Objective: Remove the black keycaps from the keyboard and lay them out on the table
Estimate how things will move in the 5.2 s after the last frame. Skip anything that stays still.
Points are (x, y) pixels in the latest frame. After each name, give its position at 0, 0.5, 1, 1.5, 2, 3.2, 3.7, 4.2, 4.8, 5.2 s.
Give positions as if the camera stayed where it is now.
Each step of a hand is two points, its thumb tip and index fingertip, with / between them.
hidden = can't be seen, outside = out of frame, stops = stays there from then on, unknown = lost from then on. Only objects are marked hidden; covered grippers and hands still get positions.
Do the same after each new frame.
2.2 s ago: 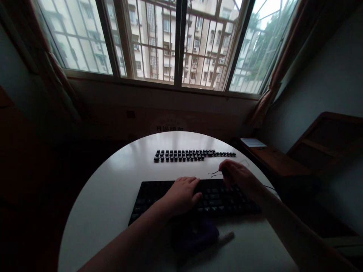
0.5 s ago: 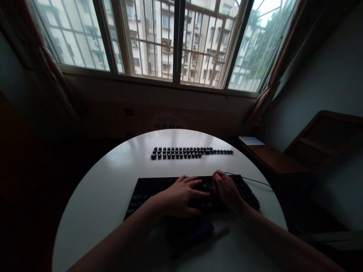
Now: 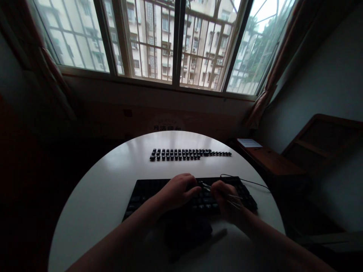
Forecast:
wire keycap puller: (220, 194) (214, 198) (215, 194) (213, 187) (217, 156) (219, 155) (221, 174) (221, 175) (219, 179) (220, 180)
black keycap: (201, 184) (198, 183) (199, 183) (196, 181) (205, 154) (202, 157) stops
left hand: (200, 189)/(197, 190) (196, 186)/(194, 189) (197, 190)/(194, 193) (196, 188)/(195, 189) (192, 183)/(187, 188) (191, 186)/(187, 187) (200, 198)/(203, 193) (204, 207)/(211, 195) stops
right hand: (212, 191)/(214, 199) (210, 196)/(210, 202) (210, 190)/(201, 188) (200, 186)/(196, 183) (205, 153)/(205, 154) (207, 146)/(206, 148) (216, 173)/(214, 174) (216, 169)/(216, 177) (213, 176)/(212, 183) (216, 174)/(215, 182)

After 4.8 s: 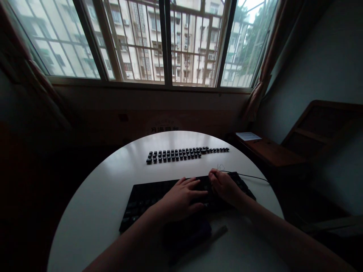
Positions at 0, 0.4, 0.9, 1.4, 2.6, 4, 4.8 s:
wire keycap puller: (216, 178) (217, 178) (220, 187) (212, 192) (216, 192) (218, 159) (217, 159)
black keycap: hidden hidden (200, 182) (194, 180) (197, 184) (204, 155) (203, 155)
left hand: (203, 208)/(209, 194) (202, 208)/(209, 194) (199, 190)/(197, 188) (195, 184)/(193, 190) (193, 190)/(193, 192) (193, 188)/(187, 196) (193, 188)/(187, 197)
right hand: (210, 174)/(210, 182) (212, 172)/(212, 180) (213, 186)/(215, 192) (209, 193)/(206, 197) (203, 188)/(201, 182) (206, 157)/(205, 154) (205, 155)/(203, 153)

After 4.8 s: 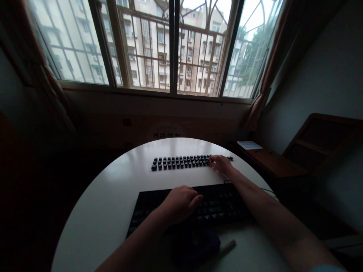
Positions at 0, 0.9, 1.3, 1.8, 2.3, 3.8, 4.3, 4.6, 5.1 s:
wire keycap puller: (222, 168) (242, 176) (236, 176) (238, 182) (234, 183) (236, 187) (228, 197) (225, 196) (222, 195)
left hand: (202, 197)/(194, 206) (201, 204)/(199, 202) (211, 207)/(208, 206) (219, 202)/(225, 197) (221, 207)/(223, 205) (217, 195)/(217, 192) (212, 188)/(212, 189) (209, 188)/(209, 189) (204, 185)/(207, 184)
right hand: (210, 163)/(208, 161) (241, 169)/(237, 171) (234, 168)/(231, 173) (234, 177)/(230, 179) (231, 182)/(228, 186) (232, 185)/(231, 189) (225, 199)/(224, 203) (222, 199)/(224, 205) (218, 196)/(217, 202)

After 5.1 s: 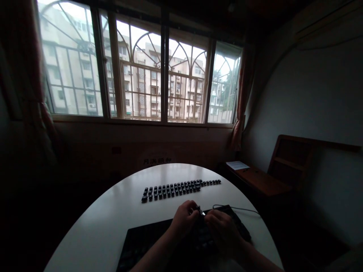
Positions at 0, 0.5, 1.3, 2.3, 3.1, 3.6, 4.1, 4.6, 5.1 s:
wire keycap puller: (212, 221) (214, 220) (216, 217) (219, 179) (217, 190) (217, 189) (217, 189) (222, 177) (229, 203)
black keycap: (199, 209) (200, 210) (202, 211) (206, 177) (204, 186) stops
left hand: (196, 214)/(198, 212) (197, 210)/(199, 211) (201, 213)/(202, 214) (198, 211)/(201, 212) (199, 211)/(202, 213) (198, 211)/(202, 213) (198, 211)/(202, 213) (200, 216)/(204, 217) (204, 223)/(206, 214)
right hand: (208, 223)/(208, 230) (210, 220)/(209, 227) (209, 215)/(205, 213) (207, 178)/(206, 176) (206, 189)/(203, 185) (206, 188)/(203, 187) (208, 188)/(202, 185) (216, 169)/(211, 173) (224, 199)/(223, 202)

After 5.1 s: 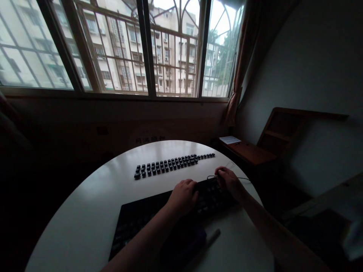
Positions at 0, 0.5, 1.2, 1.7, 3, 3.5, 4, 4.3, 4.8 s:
wire keycap puller: (222, 174) (218, 178) (221, 178) (214, 194) (215, 195) (218, 164) (212, 161) stops
black keycap: hidden hidden (209, 182) (198, 184) (201, 187) (204, 162) (200, 160) stops
left hand: (197, 193)/(199, 186) (198, 193)/(199, 187) (198, 193)/(199, 186) (199, 186)/(201, 184) (201, 191)/(203, 194) (197, 184)/(199, 185) (199, 186)/(199, 190) stops
right hand: (217, 171)/(216, 174) (214, 176)/(213, 179) (218, 175)/(216, 178) (211, 199)/(209, 201) (203, 194)/(201, 191) (205, 165)/(203, 163) (202, 161)/(199, 160) (201, 162)/(198, 158) (201, 159)/(200, 158)

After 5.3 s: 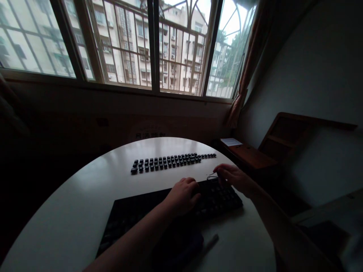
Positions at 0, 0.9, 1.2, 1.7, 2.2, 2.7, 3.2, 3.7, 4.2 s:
wire keycap puller: (221, 173) (221, 179) (219, 182) (224, 181) (217, 199) (219, 195) (218, 195) (221, 157) (215, 162)
black keycap: hidden hidden hidden hidden (200, 185) (202, 184) (202, 186) (208, 157) (203, 159)
left hand: (199, 195)/(200, 191) (199, 196)/(201, 192) (200, 196)/(201, 192) (200, 195)/(201, 191) (199, 188)/(199, 190) (201, 189)/(202, 190) (202, 193)/(206, 191) (199, 186)/(199, 190) (198, 186)/(198, 189)
right hand: (218, 167)/(213, 172) (217, 175)/(217, 180) (215, 179)/(214, 185) (220, 177)/(219, 181) (212, 199)/(213, 204) (214, 189)/(203, 185) (203, 194)/(199, 189) (209, 158)/(209, 157) (205, 160)/(203, 158)

